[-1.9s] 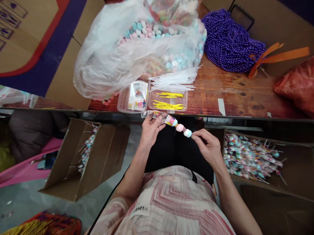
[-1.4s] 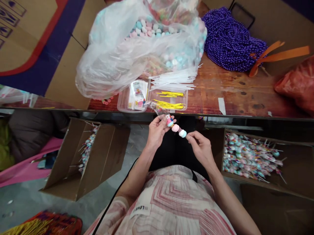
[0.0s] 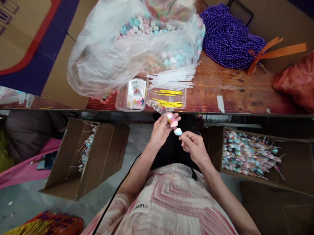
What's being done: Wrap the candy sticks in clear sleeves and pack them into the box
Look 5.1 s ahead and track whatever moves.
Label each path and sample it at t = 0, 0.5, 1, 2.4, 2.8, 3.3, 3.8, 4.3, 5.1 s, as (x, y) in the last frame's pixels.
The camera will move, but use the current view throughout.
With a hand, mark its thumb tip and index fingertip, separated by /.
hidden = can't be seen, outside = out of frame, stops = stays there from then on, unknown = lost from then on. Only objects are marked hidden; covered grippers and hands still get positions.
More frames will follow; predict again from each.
right hand: (180, 135)/(180, 140) (182, 134)/(180, 138) (179, 137)/(174, 123) (177, 135)/(174, 124) (178, 135)/(174, 124) (180, 133)/(177, 123) (179, 135)/(175, 125) (178, 135)/(175, 123) (175, 137)/(171, 125)

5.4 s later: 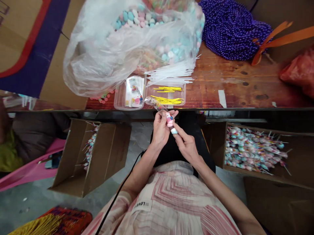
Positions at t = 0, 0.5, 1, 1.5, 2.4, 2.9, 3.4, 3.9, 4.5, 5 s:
pastel marshmallow candy stick: (170, 123) (174, 121) (175, 120) (175, 122) (176, 117) (175, 117) (177, 119) (175, 119) (172, 118) (173, 117)
clear printed candy sleeve: (163, 112) (166, 109) (167, 108) (167, 110) (167, 105) (167, 107) (168, 108) (168, 109) (164, 108) (167, 105)
left hand: (165, 110)/(166, 114) (171, 112)/(172, 114) (179, 117)/(179, 117) (169, 109)/(175, 113) (167, 107)/(173, 108) (172, 108)/(172, 108) (177, 112)/(176, 112) (171, 109)/(172, 112) (167, 107)/(171, 110) (177, 113)/(178, 114)
right hand: (174, 135)/(171, 123) (178, 130)/(176, 123) (180, 129)/(180, 129) (178, 131)/(179, 136) (180, 126)/(182, 130) (177, 125)/(177, 121) (177, 121)/(180, 127) (177, 126)/(178, 120) (177, 132)/(174, 120) (177, 129)/(175, 119)

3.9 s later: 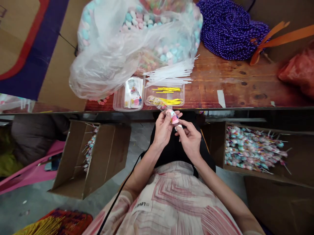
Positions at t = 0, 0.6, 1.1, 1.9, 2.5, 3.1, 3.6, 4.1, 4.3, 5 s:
pastel marshmallow candy stick: (175, 119) (171, 119) (172, 117) (173, 117) (175, 114) (179, 112) (179, 108) (182, 103) (182, 104) (180, 109)
clear printed candy sleeve: (167, 110) (163, 109) (166, 106) (165, 103) (167, 102) (170, 101) (172, 99) (177, 92) (178, 94) (173, 100)
left hand: (171, 110)/(172, 112) (166, 108)/(170, 110) (176, 113)/(177, 114) (172, 102)/(172, 105) (175, 103)/(179, 108) (179, 104)/(180, 107) (180, 103)/(185, 106) (185, 107)/(188, 110) (169, 96)/(175, 98) (171, 94)/(175, 100)
right hand: (177, 126)/(177, 121) (177, 132)/(174, 121) (177, 129)/(174, 120) (179, 128)/(177, 119) (180, 123)/(180, 127) (186, 122)/(186, 129) (187, 120)/(187, 128) (187, 115)/(187, 123) (189, 116)/(187, 123) (190, 121)/(190, 126)

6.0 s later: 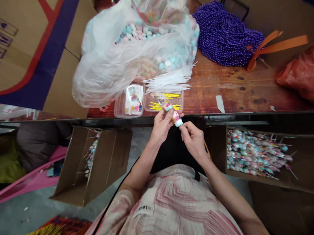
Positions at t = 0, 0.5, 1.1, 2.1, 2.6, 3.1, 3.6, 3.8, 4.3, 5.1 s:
right hand: (181, 126)/(181, 133) (181, 128)/(181, 134) (180, 125)/(179, 127) (179, 124)/(178, 119) (178, 124)/(175, 120) (178, 125)/(181, 119) (178, 121)/(181, 122) (179, 120)/(182, 122) (177, 124)/(180, 125) (179, 126)/(179, 131)

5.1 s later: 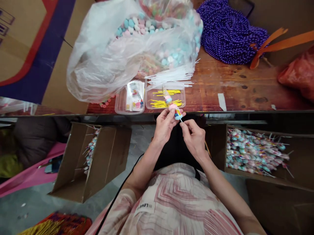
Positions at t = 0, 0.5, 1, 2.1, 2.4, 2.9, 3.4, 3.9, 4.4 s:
pastel marshmallow candy stick: (173, 108) (172, 108) (174, 104) (169, 104) (166, 104) (160, 103) (157, 107) (133, 106) (136, 103)
clear printed candy sleeve: (172, 105) (171, 107) (174, 104) (169, 105) (167, 106) (161, 105) (157, 107) (133, 106) (136, 103)
left hand: (176, 107)/(176, 108) (181, 111)/(183, 114) (183, 117)/(177, 114) (176, 113)/(177, 114) (178, 114)/(177, 115) (169, 111)/(175, 109) (169, 117)/(172, 115) (139, 116)/(144, 113) (139, 114)/(140, 119)
right hand: (181, 123)/(181, 128) (181, 123)/(175, 122) (183, 121)/(177, 121) (179, 124)/(177, 128) (178, 129)/(178, 135) (174, 126)/(174, 133) (167, 123)/(168, 128) (159, 112)/(158, 117) (164, 97)/(163, 98)

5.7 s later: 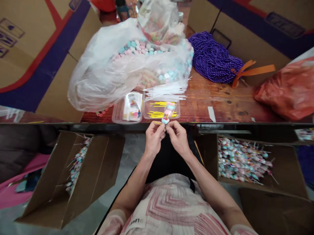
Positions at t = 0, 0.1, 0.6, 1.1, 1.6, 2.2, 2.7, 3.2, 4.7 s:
pastel marshmallow candy stick: (168, 114) (172, 115) (190, 129) (200, 128) (220, 132) (236, 146) (241, 148) hidden hidden
clear printed candy sleeve: (168, 114) (172, 115) (190, 129) (200, 128) (220, 132) (236, 146) (241, 147) hidden hidden
yellow twist tie: (159, 124) (163, 124) (184, 139) (196, 141) hidden hidden (237, 159) hidden hidden
left hand: (167, 125)/(162, 127) (169, 124)/(165, 127) (187, 137)/(182, 137) (196, 139)/(194, 139) (214, 143)/(216, 144) (238, 148)/(226, 156) (241, 159)/(233, 159) (227, 153)/(223, 152) (212, 148)/(210, 149)
right hand: (167, 127)/(168, 131) (170, 128)/(171, 132) (186, 137)/(184, 135) (201, 142)/(194, 139) (214, 144)/(209, 142) (238, 154)/(233, 156) (235, 159)/(228, 165) (236, 155)/(243, 169) (209, 151)/(213, 146)

